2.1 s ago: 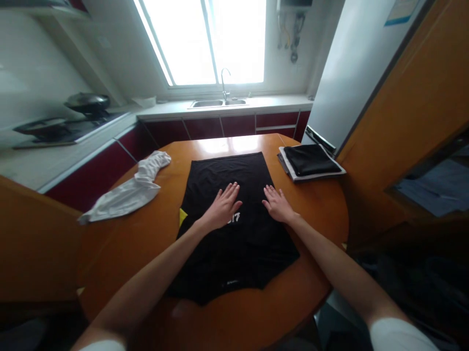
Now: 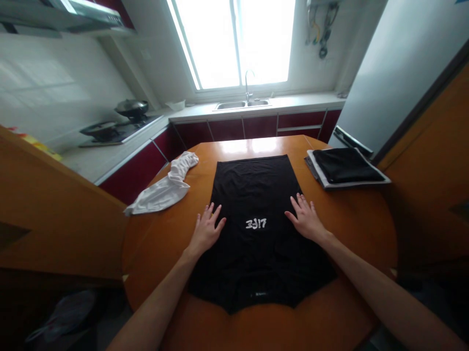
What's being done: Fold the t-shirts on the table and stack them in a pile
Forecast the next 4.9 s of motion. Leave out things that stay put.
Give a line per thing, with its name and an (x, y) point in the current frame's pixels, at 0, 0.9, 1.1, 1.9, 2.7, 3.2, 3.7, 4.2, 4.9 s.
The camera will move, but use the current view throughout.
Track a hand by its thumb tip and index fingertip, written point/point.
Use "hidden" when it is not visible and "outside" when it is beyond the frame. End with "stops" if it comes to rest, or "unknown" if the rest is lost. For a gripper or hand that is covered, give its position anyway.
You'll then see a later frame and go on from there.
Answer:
black printed t-shirt: (256, 222) (256, 222) (256, 222) (257, 224) (257, 227) (257, 229) (257, 232) (258, 260) (254, 219)
left hand: (223, 217)/(219, 206) (225, 220)/(222, 206) (225, 220)/(222, 206) (216, 307)/(222, 299) (188, 285)/(206, 279) (191, 296)/(203, 295) (186, 303)/(197, 304) (176, 323)/(179, 322) (205, 223)/(205, 219)
right hand: (286, 210)/(292, 197) (285, 210)/(288, 197) (285, 210)/(289, 198) (306, 283)/(301, 282) (328, 276)/(312, 268) (331, 279)/(319, 277) (335, 281)/(325, 283) (348, 291)/(340, 292) (296, 204)/(297, 204)

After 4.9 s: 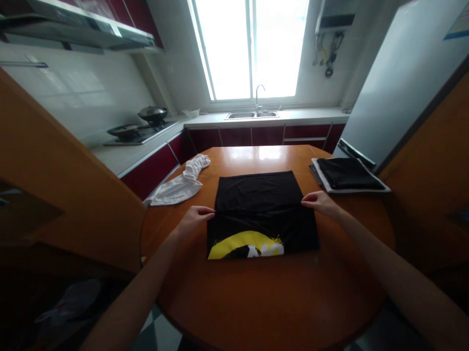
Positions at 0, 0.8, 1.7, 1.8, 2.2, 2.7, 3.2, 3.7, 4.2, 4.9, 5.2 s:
left hand: (217, 215)/(216, 213) (220, 213)/(219, 212) (240, 217)/(244, 208) (251, 225)/(253, 212) (255, 232)/(256, 215) (253, 226)/(254, 212) (255, 228)/(255, 212) (260, 238)/(260, 218) unknown
right hand: (301, 204)/(301, 205) (296, 201)/(297, 201) (279, 208)/(276, 202) (267, 219)/(266, 206) (268, 220)/(271, 205) (279, 211)/(283, 199) (271, 221)/(271, 206) (262, 235)/(262, 215) (264, 234)/(262, 217) (264, 230)/(263, 214) (278, 213)/(282, 201)

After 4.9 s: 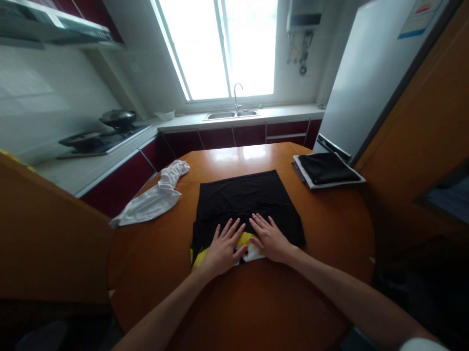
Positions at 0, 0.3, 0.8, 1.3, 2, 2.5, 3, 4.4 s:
black printed t-shirt: (245, 210) (245, 210) (245, 210) (245, 210) (245, 210) (245, 210) (243, 221) (250, 265)
left hand: (246, 246)/(246, 225) (245, 246)/(246, 225) (243, 239)/(243, 222) (229, 229)/(226, 215) (217, 224)/(216, 212) (212, 251)/(216, 236) (191, 275)/(203, 270) (172, 260)/(177, 253)
right hand: (251, 238)/(249, 220) (264, 217)/(268, 204) (266, 215)/(271, 202) (265, 219)/(269, 206) (270, 214)/(270, 202) (277, 225)/(275, 211) (303, 250)/(293, 243) (315, 223)/(310, 225)

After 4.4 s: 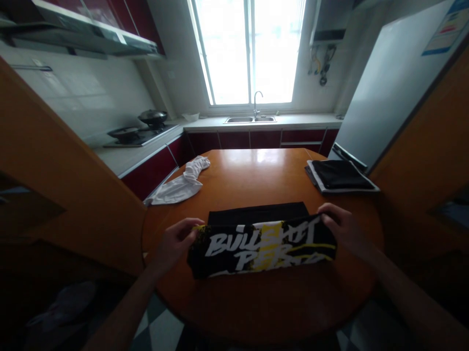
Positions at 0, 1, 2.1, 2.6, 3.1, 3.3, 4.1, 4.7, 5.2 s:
black printed t-shirt: (262, 241) (260, 232) stops
left hand: (198, 229)/(201, 226) (218, 208)/(217, 210) (206, 263)/(202, 265) (200, 262)/(195, 266) (221, 241)/(223, 228) (224, 239)/(224, 223) (257, 217)/(255, 206) (265, 229)/(262, 212) (260, 228)/(259, 213)
right hand: (322, 215)/(318, 217) (293, 199)/(292, 200) (311, 241)/(314, 230) (322, 245)/(321, 245) (298, 240)/(295, 224) (291, 237)/(291, 220) (282, 207)/(287, 199) (272, 211)/(274, 200) (273, 210)/(275, 199)

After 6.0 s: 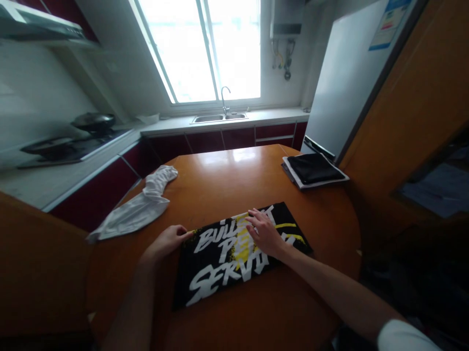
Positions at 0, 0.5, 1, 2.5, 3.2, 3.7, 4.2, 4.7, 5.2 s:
black printed t-shirt: (239, 250) (238, 250) (254, 247) (275, 231) (276, 236) stops
left hand: (197, 234)/(188, 236) (204, 231)/(204, 223) (221, 221)/(231, 215) (260, 262)/(266, 264) (255, 226)/(262, 222) (269, 230)/(266, 213) (267, 265)/(272, 255) (256, 274)/(274, 260) (271, 229)/(271, 215)
right hand: (248, 226)/(243, 220) (226, 255)/(221, 258) (233, 244)/(233, 233) (285, 213)/(278, 203) (287, 208)/(287, 201) (273, 214)/(273, 201) stops

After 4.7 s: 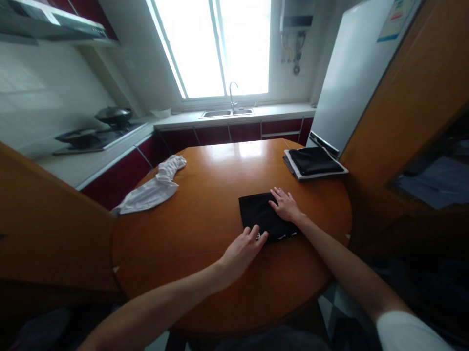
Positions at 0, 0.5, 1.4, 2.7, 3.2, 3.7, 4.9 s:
black printed t-shirt: (268, 215) (268, 215) (268, 215) (336, 159) (314, 150) (313, 155) (309, 157)
left hand: (250, 248)/(267, 238) (266, 213)/(268, 201) (276, 229)/(280, 213) (270, 218)/(277, 212) (269, 218)/(275, 213) stops
right hand: (270, 201)/(270, 190) (270, 201)/(270, 190) (294, 200)/(291, 195) (332, 144)/(331, 138) (320, 136)/(320, 137) (323, 144)/(325, 144) (323, 147)/(325, 144)

